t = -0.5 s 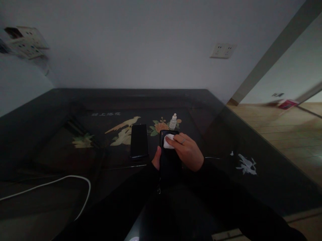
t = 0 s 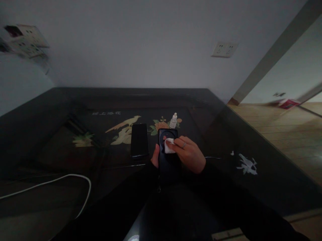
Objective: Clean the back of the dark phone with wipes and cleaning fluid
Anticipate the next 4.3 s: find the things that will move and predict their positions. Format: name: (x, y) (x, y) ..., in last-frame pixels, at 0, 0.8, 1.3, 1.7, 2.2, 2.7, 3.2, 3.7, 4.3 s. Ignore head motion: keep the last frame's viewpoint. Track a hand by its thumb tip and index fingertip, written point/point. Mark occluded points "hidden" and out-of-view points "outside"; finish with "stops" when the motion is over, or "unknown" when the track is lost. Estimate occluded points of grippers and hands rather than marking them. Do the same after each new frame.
dark phone with round camera module: (169, 155) (168, 151) (163, 159) (168, 157) (166, 156) stops
white folded wipe: (170, 145) (192, 142) (175, 156) (193, 144) (178, 160) (173, 157) (168, 161) (159, 164) (159, 168)
left hand: (159, 138)/(172, 132) (156, 141)/(169, 140) (158, 142)/(173, 145) (157, 142)/(176, 144) (157, 141)/(172, 139) (156, 141)/(173, 140) (155, 141)/(173, 142) (152, 140)/(168, 139) (153, 141)/(171, 143)
right hand: (174, 146)/(166, 141) (190, 143)/(186, 141) (179, 161)/(169, 155) (192, 149)/(187, 145) (183, 162)/(173, 157) (178, 164)/(167, 160) (173, 170)/(163, 162) (164, 177)/(153, 166) (167, 178)/(154, 169)

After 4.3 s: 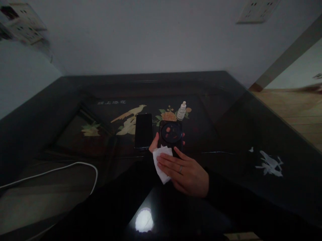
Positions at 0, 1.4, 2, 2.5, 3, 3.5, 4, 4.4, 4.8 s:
dark phone with round camera module: (170, 149) (171, 148) (172, 148) (171, 149) (172, 149) (173, 150) (174, 152) (175, 153) (177, 156)
white folded wipe: (163, 164) (178, 154) (173, 154) (181, 164) (166, 175) (183, 154) (191, 140) (192, 137) (192, 133)
right hand: (172, 175)/(158, 165) (185, 167)/(173, 157) (182, 165)/(169, 156) (192, 176)/(177, 166) (177, 188)/(161, 178) (190, 167)/(178, 156) (197, 151)/(186, 139) (197, 150)/(188, 136) (197, 145)/(188, 131)

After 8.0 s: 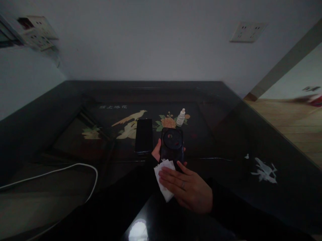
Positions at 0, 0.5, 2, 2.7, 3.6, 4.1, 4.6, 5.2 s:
white folded wipe: (166, 179) (168, 175) (185, 166) (188, 158) (174, 140) (171, 146) (181, 143) (168, 146)
left hand: (160, 142)/(180, 146) (160, 138)/(180, 140) (160, 138)/(183, 140) (162, 139)/(181, 141) (163, 136)/(178, 133) (163, 140)/(171, 132) (163, 135)/(175, 133) (160, 138)/(171, 133)
right hand: (175, 189)/(160, 179) (178, 187)/(163, 177) (192, 171)/(183, 168) (189, 164)/(185, 162) (178, 146)/(169, 138) (175, 151)/(164, 145) (186, 150)/(175, 141) (172, 153)/(163, 144)

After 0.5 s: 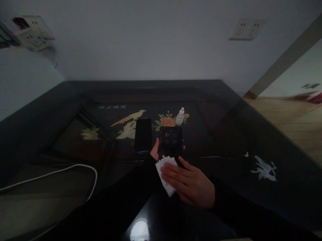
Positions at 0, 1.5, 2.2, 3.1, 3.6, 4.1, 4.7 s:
white folded wipe: (168, 175) (184, 166) (187, 157) (174, 140) (171, 145) (180, 143) (168, 146)
left hand: (160, 138)/(179, 140) (159, 138)/(182, 140) (161, 138)/(181, 140) (163, 136)/(177, 132) (163, 140)/(170, 131) (162, 135)/(175, 132) (160, 138)/(171, 132)
right hand: (178, 187)/(163, 176) (192, 170)/(182, 168) (189, 163)/(185, 162) (177, 145)/(168, 138) (175, 151)/(164, 145) (185, 150)/(175, 141) (172, 152)/(162, 144)

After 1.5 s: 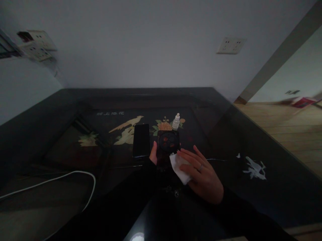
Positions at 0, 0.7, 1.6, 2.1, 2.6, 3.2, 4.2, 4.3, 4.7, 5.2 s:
white folded wipe: (181, 167) (183, 159) (170, 143) (168, 148) (176, 146) (165, 149) (176, 140) (172, 137) (173, 151) (165, 147)
left hand: (157, 142)/(178, 143) (158, 142)/(177, 144) (160, 140)/(173, 136) (160, 144)/(167, 136) (159, 139)/(171, 136) (157, 142)/(167, 137) unknown
right hand: (188, 171)/(179, 169) (185, 165)/(181, 163) (174, 148)/(165, 141) (172, 153)/(161, 148) (181, 152)/(171, 144) (169, 155)/(159, 147) (180, 146)/(170, 137) (175, 143)/(166, 135) (179, 155)/(168, 149) (169, 152)/(158, 144)

